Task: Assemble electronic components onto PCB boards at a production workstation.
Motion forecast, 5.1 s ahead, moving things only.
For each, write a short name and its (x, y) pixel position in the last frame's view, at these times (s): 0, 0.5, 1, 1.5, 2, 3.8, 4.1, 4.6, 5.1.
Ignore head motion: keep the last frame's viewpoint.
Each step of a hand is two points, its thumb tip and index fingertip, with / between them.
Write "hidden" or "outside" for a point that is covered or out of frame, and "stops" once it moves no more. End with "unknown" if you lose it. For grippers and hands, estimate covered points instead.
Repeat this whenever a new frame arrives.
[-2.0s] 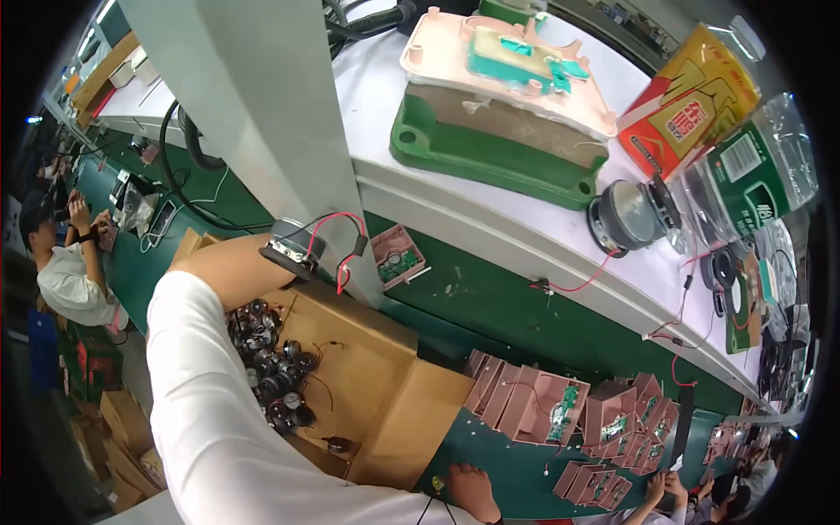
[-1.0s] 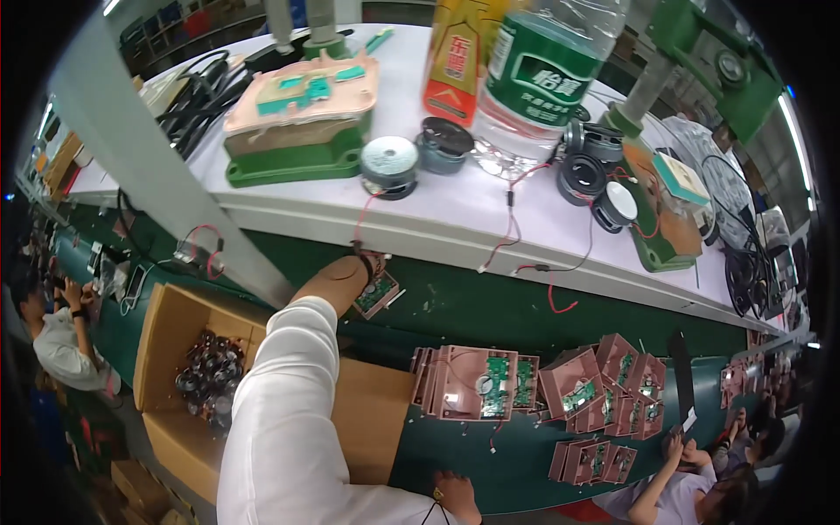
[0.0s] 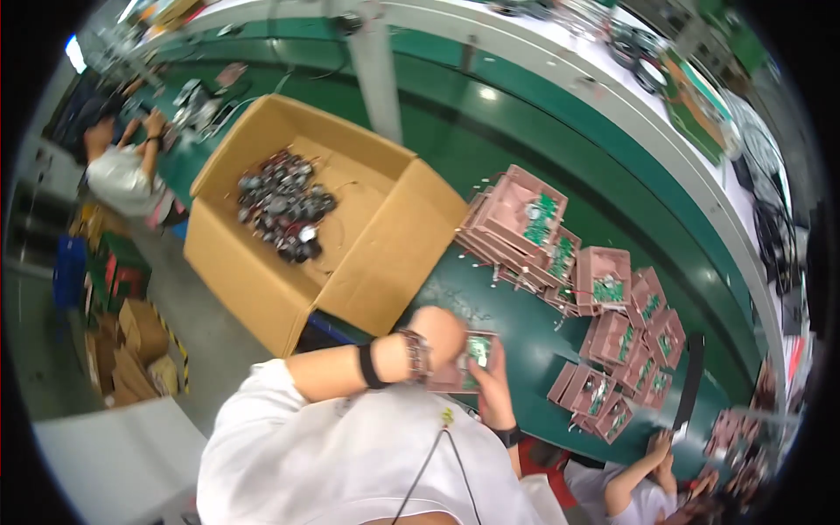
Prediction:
pink plastic housing with green circuit board: (465, 362) (522, 336) (518, 329) stops
left hand: (451, 343)/(448, 334) (291, 242)/(281, 231) (327, 237)/(345, 196) (329, 225)/(331, 197) (328, 227)/(337, 196) (295, 200)/(300, 186) (293, 198)/(294, 186) (283, 173)/(281, 174) (283, 171)/(292, 181)
right hand: (471, 358)/(489, 335) (542, 338)/(550, 333) (536, 362)/(548, 366) (530, 367)/(537, 369) (528, 364)/(532, 369) (529, 362)/(520, 365) (529, 362)/(521, 366) (524, 360)/(518, 363) (508, 367)/(516, 366)

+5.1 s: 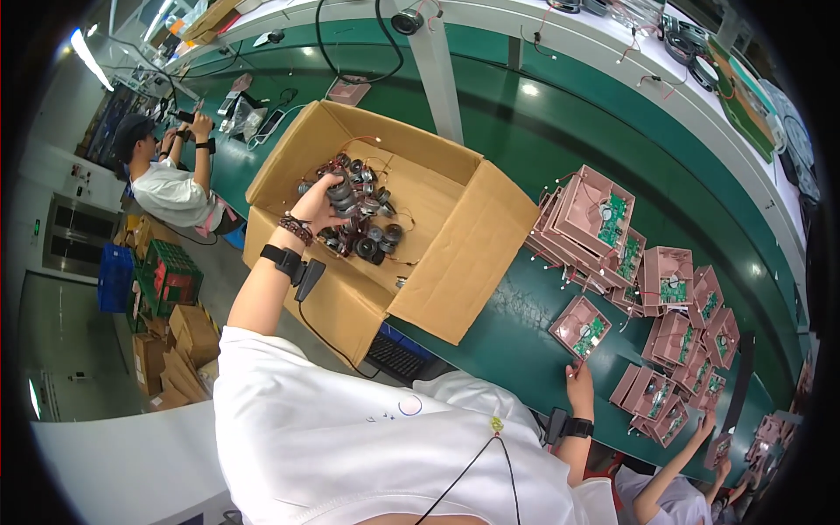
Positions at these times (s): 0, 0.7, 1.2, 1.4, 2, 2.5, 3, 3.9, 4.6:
bunch of small round speakers with wires: (341, 196) (375, 164) (377, 132) (475, 253) (514, 307) (502, 316) (508, 315) (501, 308) (501, 296)
small round speaker with wire: hidden hidden hidden hidden hidden hidden hidden (507, 312) (527, 346)
left hand: (336, 181)/(346, 189) (351, 126)/(389, 137) (306, 71)/(445, 81) (447, 204)/(514, 232) (505, 277)/(505, 280) (501, 282)/(486, 264) (510, 336)/(513, 315) (493, 329)/(491, 314) (491, 333)/(490, 319)
right hand: (569, 366)/(576, 365) (552, 362)/(563, 351) (526, 344)/(550, 304) (517, 312)/(543, 277) (532, 300)/(524, 302) (524, 308)/(516, 311) (533, 302)/(539, 292) (497, 314)/(518, 308) (532, 341)/(537, 332)

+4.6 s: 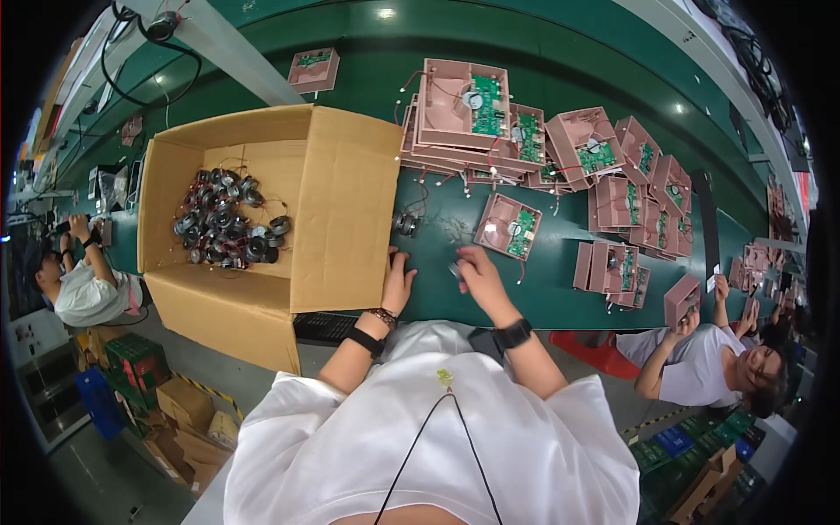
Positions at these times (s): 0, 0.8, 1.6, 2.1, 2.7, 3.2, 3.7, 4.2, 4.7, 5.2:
pink plastic housing with green circuit board: (508, 226) (504, 265) (509, 275) stops
pink plastic housing with green circuit board: (312, 70) (312, 70) (312, 70) (412, 87) (402, 48) (483, 108) (640, 217) (632, 207) stops
small round speaker with wire: (458, 270) (569, 305) (537, 270) (521, 288) (518, 275) (522, 291) (551, 327) (577, 321) (539, 310) (510, 305)
left hand: (417, 270)/(409, 257) (473, 269)/(479, 262) (381, 84)/(376, 74) (380, 75)/(374, 74) (373, 47)/(376, 57) (457, 109)/(457, 119) (627, 211)/(612, 205) (609, 208)/(594, 197) (530, 298)/(533, 296) (504, 279)/(509, 289)
right hand: (460, 263)/(463, 251) (570, 308)/(572, 269) (526, 277)/(536, 250) (509, 294)/(517, 269) (507, 279)/(510, 258) (511, 302)/(509, 278) (542, 337)/(542, 313) (561, 330)/(573, 297) (527, 313)/(550, 282) (510, 325)/(514, 294)

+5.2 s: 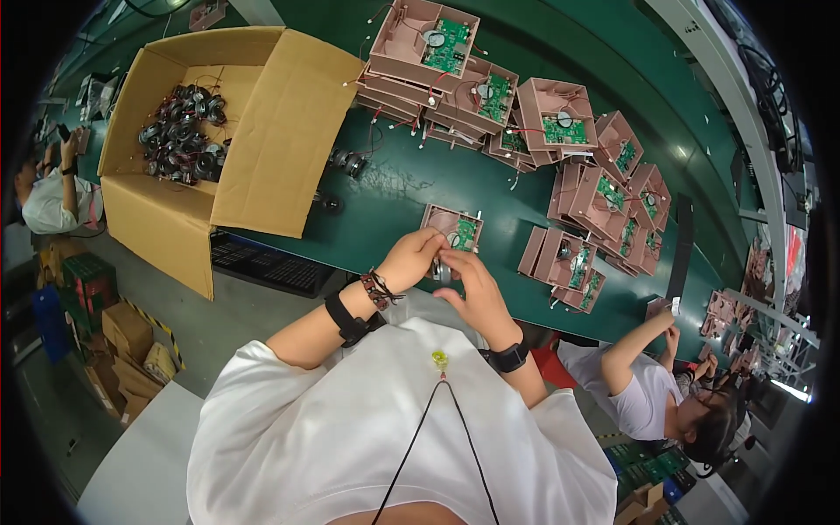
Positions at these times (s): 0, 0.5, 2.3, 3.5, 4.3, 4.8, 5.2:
small round speaker with wire: (442, 266) (444, 265) (435, 226) stops
left hand: (442, 238)/(446, 251) (436, 220)/(433, 214) (426, 256)/(418, 223) (431, 218)/(425, 197) (455, 218)/(455, 216) (455, 223)/(456, 221) (436, 214)/(433, 194)
right hand: (438, 288)/(447, 253) (444, 274)/(453, 251) (437, 239)/(445, 222) (460, 239)/(462, 226) (463, 234)/(468, 224) (462, 229)/(466, 225) (468, 226)/(471, 222)

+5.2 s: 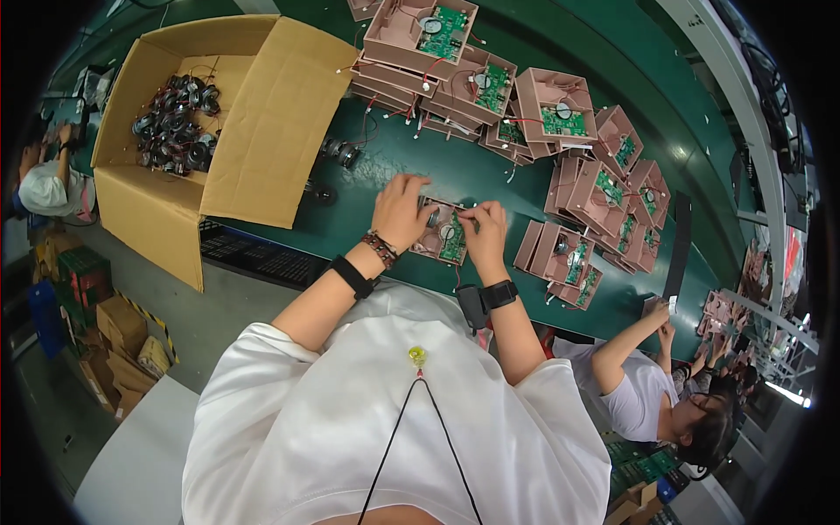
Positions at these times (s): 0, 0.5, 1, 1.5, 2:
left hand: (431, 206)/(428, 186) (416, 237)/(410, 216) (416, 238)/(410, 220) (416, 235)/(407, 215) (420, 246)/(413, 217)
right hand: (464, 219)/(467, 215) (457, 221)/(462, 217) (461, 220)/(462, 217) (460, 218)/(465, 211) (471, 242)/(477, 240)

